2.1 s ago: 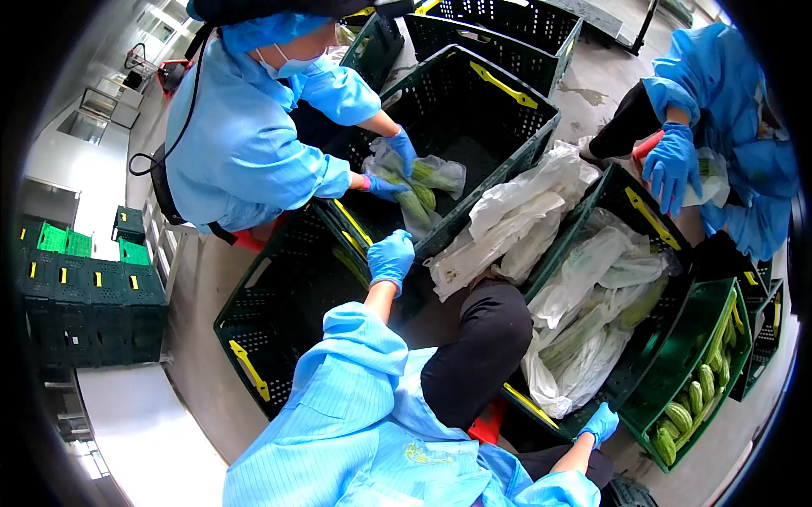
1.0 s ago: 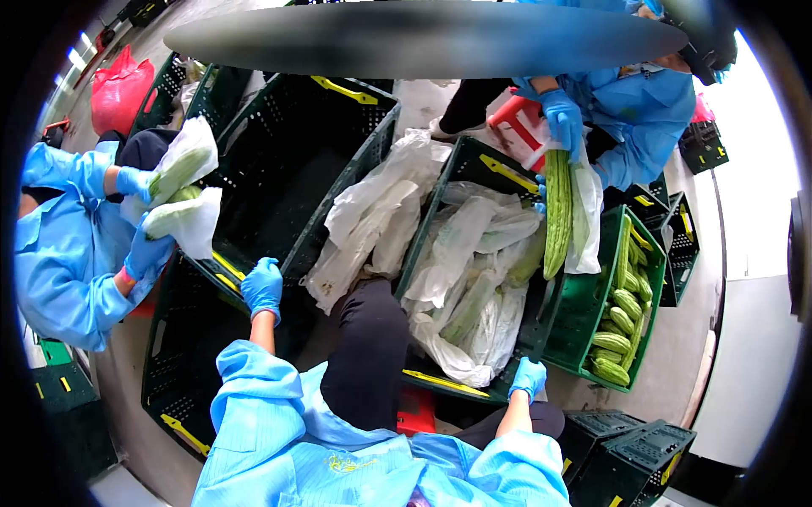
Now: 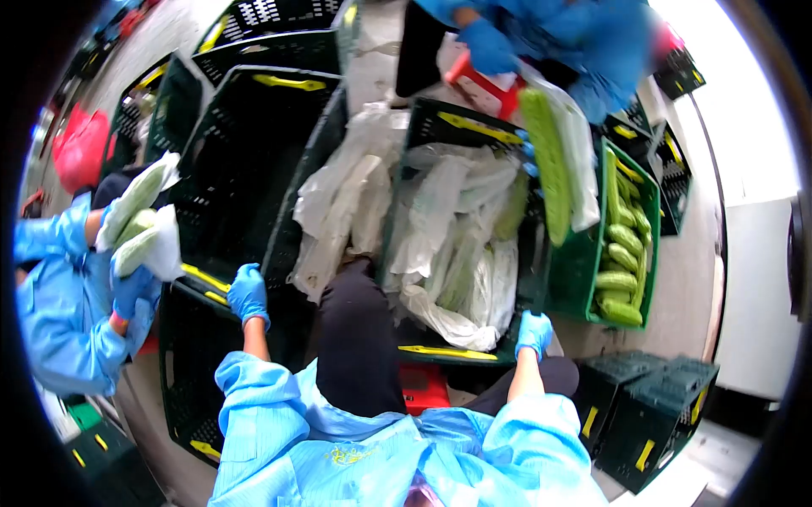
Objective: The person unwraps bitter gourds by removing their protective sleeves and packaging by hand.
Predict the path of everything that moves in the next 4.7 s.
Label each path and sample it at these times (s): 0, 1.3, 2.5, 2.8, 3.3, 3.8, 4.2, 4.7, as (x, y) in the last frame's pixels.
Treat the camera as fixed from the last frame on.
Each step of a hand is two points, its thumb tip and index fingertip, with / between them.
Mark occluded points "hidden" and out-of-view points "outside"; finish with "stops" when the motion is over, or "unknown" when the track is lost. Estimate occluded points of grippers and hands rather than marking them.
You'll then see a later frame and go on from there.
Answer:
white foam net sleeve: hidden (553, 343) (624, 358) (629, 299) (588, 243) (616, 211) (617, 209) (614, 201)
left hand: (250, 268)/(252, 267) (260, 289)/(248, 284) (266, 311)/(247, 302) (271, 319)/(250, 304) (262, 337)/(237, 323) (182, 263)/(164, 241) (165, 247)/(149, 218) (172, 253)/(153, 228)
right hand: (531, 308)/(530, 316) (542, 365)/(555, 363) (634, 361)/(634, 359) (649, 305)/(647, 292) (613, 251)/(609, 239) (629, 232)/(631, 223) (634, 231)/(634, 223) (630, 227)/(630, 217)

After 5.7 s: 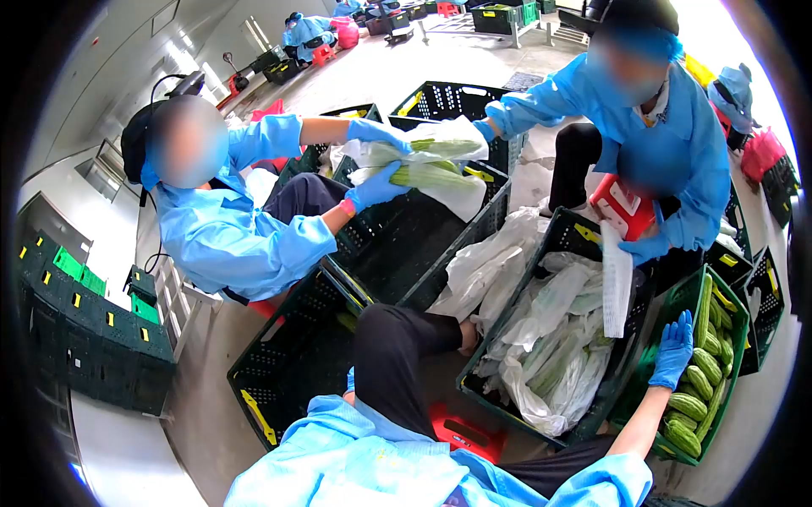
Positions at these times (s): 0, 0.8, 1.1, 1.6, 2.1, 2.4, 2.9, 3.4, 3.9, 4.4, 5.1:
white plastic wrapping bag: (530, 402) (530, 402) (530, 402) (543, 416) (535, 416) (545, 406) (562, 290) (532, 257) (538, 259) (547, 257) (582, 267)
left hand: (416, 333)/(397, 322) (319, 317)/(329, 313) (471, 323)/(477, 311) (529, 406)/(554, 397) (527, 404)/(539, 402) (536, 401)/(548, 395) (567, 275)/(574, 272) (504, 212)/(522, 219) (526, 218)/(538, 222) (549, 222)/(558, 229) (596, 272)/(595, 269)
right hand: (688, 328)/(688, 313) (663, 376)/(653, 364) (671, 385)/(660, 373) (676, 397)/(667, 386) (678, 398)/(669, 388) (681, 391)/(671, 382) (638, 350)/(626, 346) (602, 325)/(592, 325) (588, 324)/(604, 301) (568, 348)/(568, 349) (607, 336)/(613, 328)

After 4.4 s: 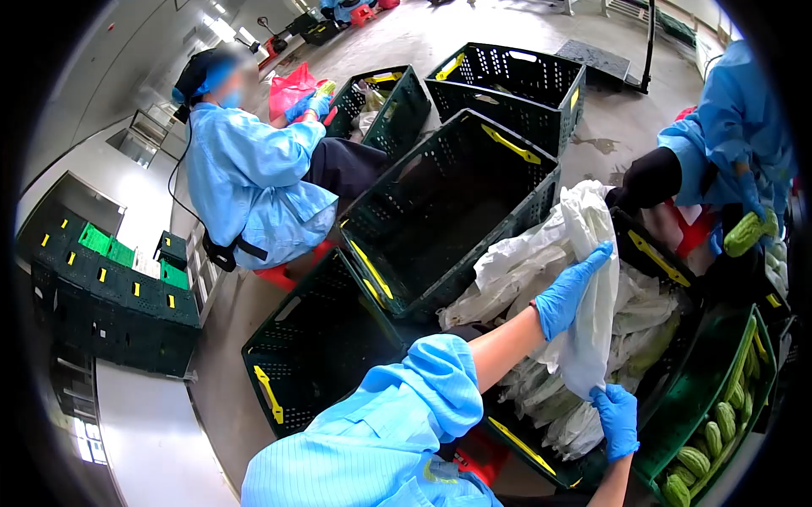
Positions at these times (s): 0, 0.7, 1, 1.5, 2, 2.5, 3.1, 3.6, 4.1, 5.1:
white plastic wrapping bag: (593, 289) (636, 313) (674, 348) (672, 373) (656, 353) (646, 395) (655, 370) (651, 366) (650, 382) (617, 395)
left hand: (604, 248)/(613, 253) (647, 326)/(646, 314) (651, 386)/(657, 354) (640, 383)/(662, 352) (632, 375)/(643, 340) (601, 384)/(629, 362) (609, 360)/(639, 330) (613, 360)/(637, 327) (625, 394)/(637, 368) (638, 418)/(634, 406)
right hand: (593, 393)/(593, 392) (638, 390)/(647, 378) (708, 379)/(676, 363) (704, 392)/(702, 385) (716, 398)/(718, 387) (689, 394)/(694, 386) (685, 389)/(684, 374) (676, 389)/(666, 383) (669, 392)/(665, 383) (685, 384)/(687, 376)

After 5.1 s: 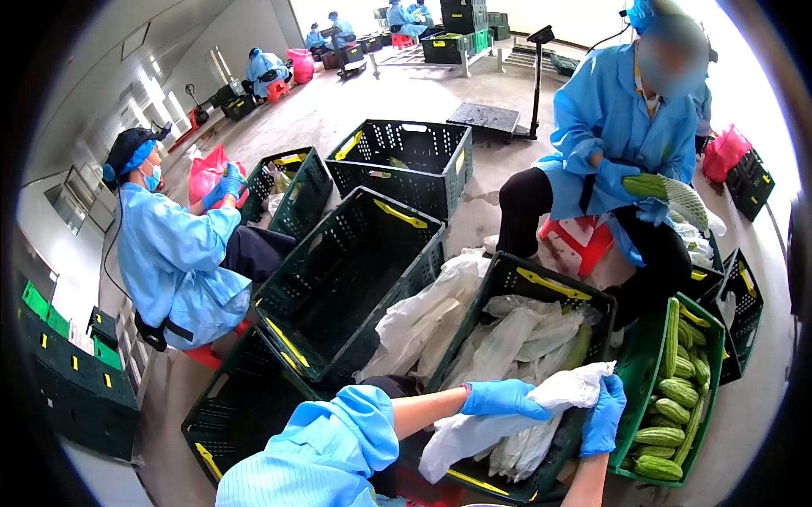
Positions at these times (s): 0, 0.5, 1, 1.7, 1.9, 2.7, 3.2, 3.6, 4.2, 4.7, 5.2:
white plastic wrapping bag: (527, 406) (536, 416) (558, 415) (542, 396) (534, 392) (530, 404) (539, 420) (562, 403) (549, 412) (546, 405) (551, 404)
long green bitter gourd: hidden hidden hidden hidden hidden (547, 401) hidden hidden hidden (622, 393) (626, 380)
left hand: (548, 417)/(548, 411) (551, 414)/(551, 416) (529, 426)/(543, 413) (484, 387)/(501, 374) (479, 381)/(492, 372) (522, 425)/(548, 381) (526, 439)/(533, 423) (530, 420)/(537, 397) (545, 406)/(549, 403) (537, 387)/(534, 400) (542, 390)/(540, 403)
right hand: (599, 378)/(599, 370) (632, 378)/(637, 365) (661, 382)/(657, 363) (657, 389)/(657, 376) (649, 384)/(644, 372) (552, 400)/(554, 395) (636, 388)/(628, 371) (618, 376)/(611, 366) (641, 379)/(622, 371) (641, 379)/(626, 369) (637, 375)/(632, 360)

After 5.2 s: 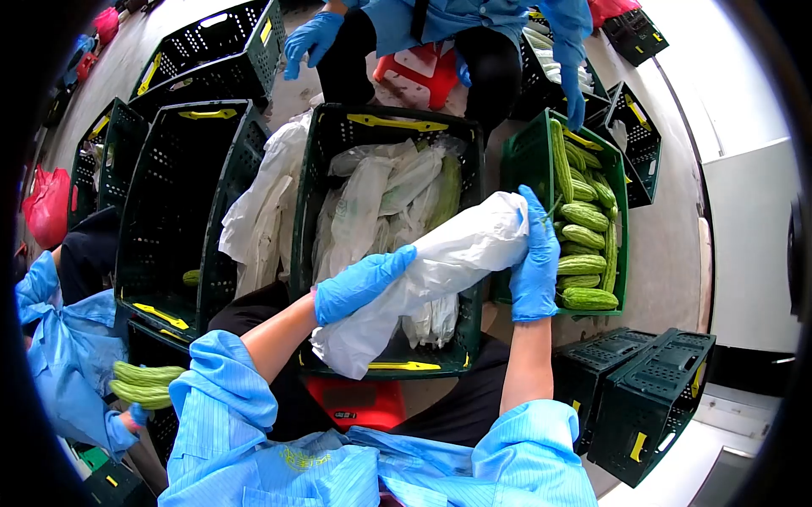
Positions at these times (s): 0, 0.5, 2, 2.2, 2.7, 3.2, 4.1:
white plastic wrapping bag: (431, 266) (455, 259) (261, 202) stops
long green bitter gourd: (521, 218) hidden (494, 246) (464, 255) (445, 266) stops
left hand: (410, 255)/(418, 268) (431, 268)/(437, 273) (320, 192)/(306, 149) (410, 267)/(408, 233) (414, 280)/(424, 294) (417, 283)/(423, 295) (420, 286)/(427, 282)
right hand: (535, 210)/(523, 191) (570, 218)/(555, 182) (577, 227)/(571, 210) (543, 217)/(534, 200) (519, 205)/(501, 196) stops

